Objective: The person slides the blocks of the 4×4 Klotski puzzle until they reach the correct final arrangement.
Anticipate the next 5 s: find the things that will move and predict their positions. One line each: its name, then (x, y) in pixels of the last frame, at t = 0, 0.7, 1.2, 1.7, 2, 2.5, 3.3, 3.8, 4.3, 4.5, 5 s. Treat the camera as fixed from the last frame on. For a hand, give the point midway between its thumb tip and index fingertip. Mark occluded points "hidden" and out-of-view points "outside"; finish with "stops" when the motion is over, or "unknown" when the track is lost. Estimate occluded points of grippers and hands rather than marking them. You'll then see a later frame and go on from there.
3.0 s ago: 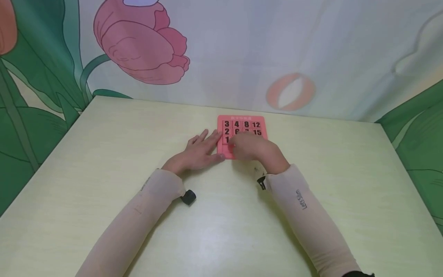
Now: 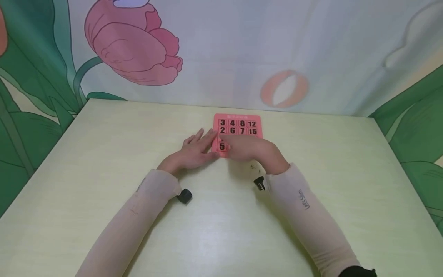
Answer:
pink number 8 tile: (242, 123) (242, 123) (242, 123) (242, 123) (242, 123) (242, 123) (242, 123) (242, 122) (252, 122) stops
right hand: (220, 142) (226, 139) (243, 134) (243, 130) (243, 132) (242, 129) (241, 130) (242, 127) (249, 127) (245, 126) (236, 128)

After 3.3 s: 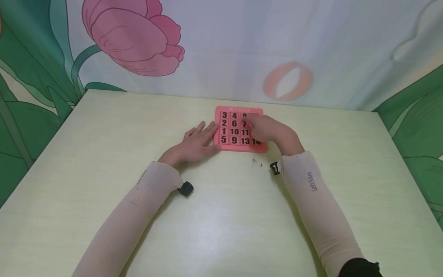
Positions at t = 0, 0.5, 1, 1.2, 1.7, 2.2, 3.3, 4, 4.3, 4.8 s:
pink number 4 tile: (235, 115) (235, 115) (235, 115) (235, 115) (244, 116) stops
pink number 8 tile: (244, 116) (245, 116) (254, 116) stops
right hand: (243, 124) (244, 121) (252, 120) (247, 120) (238, 121) (224, 126) (226, 128) (225, 124) (230, 132) (229, 131)

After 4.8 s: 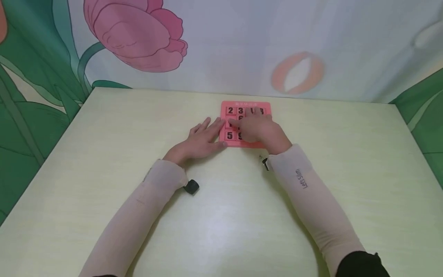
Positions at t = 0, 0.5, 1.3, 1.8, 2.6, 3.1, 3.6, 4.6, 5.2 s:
pink number 9 tile: (240, 136) (240, 136) hidden hidden hidden (236, 136) (234, 136) (230, 136) (230, 136)
pink number 14 tile: (263, 137) (263, 137) (263, 137) (263, 137) (263, 137) (263, 137) hidden hidden (252, 137)
right hand: (234, 127) (233, 128) (234, 139) (233, 135) (234, 145) (225, 144) (221, 138) (236, 141) (226, 142)

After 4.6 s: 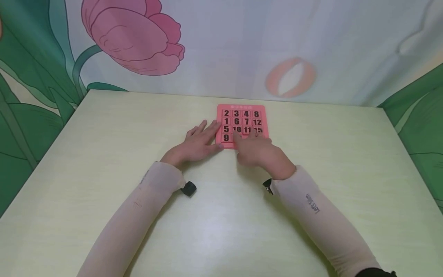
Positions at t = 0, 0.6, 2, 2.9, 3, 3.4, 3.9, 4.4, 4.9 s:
pink number 4 tile: (246, 114) (246, 114) (246, 114) (246, 114) (246, 114) (251, 113) (256, 113) stops
right hand: (233, 142) (222, 144) (239, 134) (241, 130) (240, 129) (242, 124) (232, 123) stops

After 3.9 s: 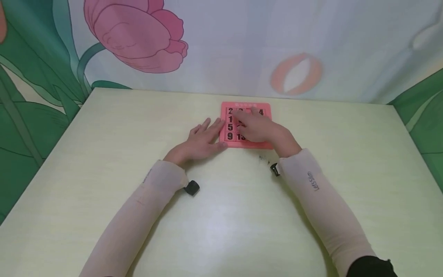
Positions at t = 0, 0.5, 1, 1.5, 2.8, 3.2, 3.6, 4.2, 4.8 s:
pink number 1 tile: (230, 119) (230, 119) (230, 119) (231, 116) (230, 110) stops
pink number 2 tile: (230, 111) (231, 111) (236, 111) (240, 110) stops
pink number 3 tile: (241, 111) hidden hidden hidden (250, 111) stops
pink number 5 tile: (230, 128) (230, 128) (230, 128) (230, 128) (231, 118) stops
pink number 9 tile: (230, 136) (230, 136) (230, 136) (230, 136) (230, 136) (230, 135) (230, 135) (231, 132) (230, 127)
right hand: (235, 121) (235, 120) (237, 121) (232, 124) (233, 129) (234, 139) (233, 139) (233, 137) (232, 131)

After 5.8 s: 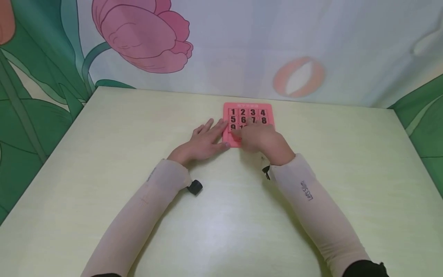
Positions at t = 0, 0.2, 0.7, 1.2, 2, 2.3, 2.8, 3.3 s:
pink number 13 tile: hidden hidden hidden (243, 137) (233, 136) (234, 136) hidden hidden
right hand: (236, 137) (236, 138) (238, 135) (247, 143) (235, 138) (227, 140) (230, 140) (221, 137)

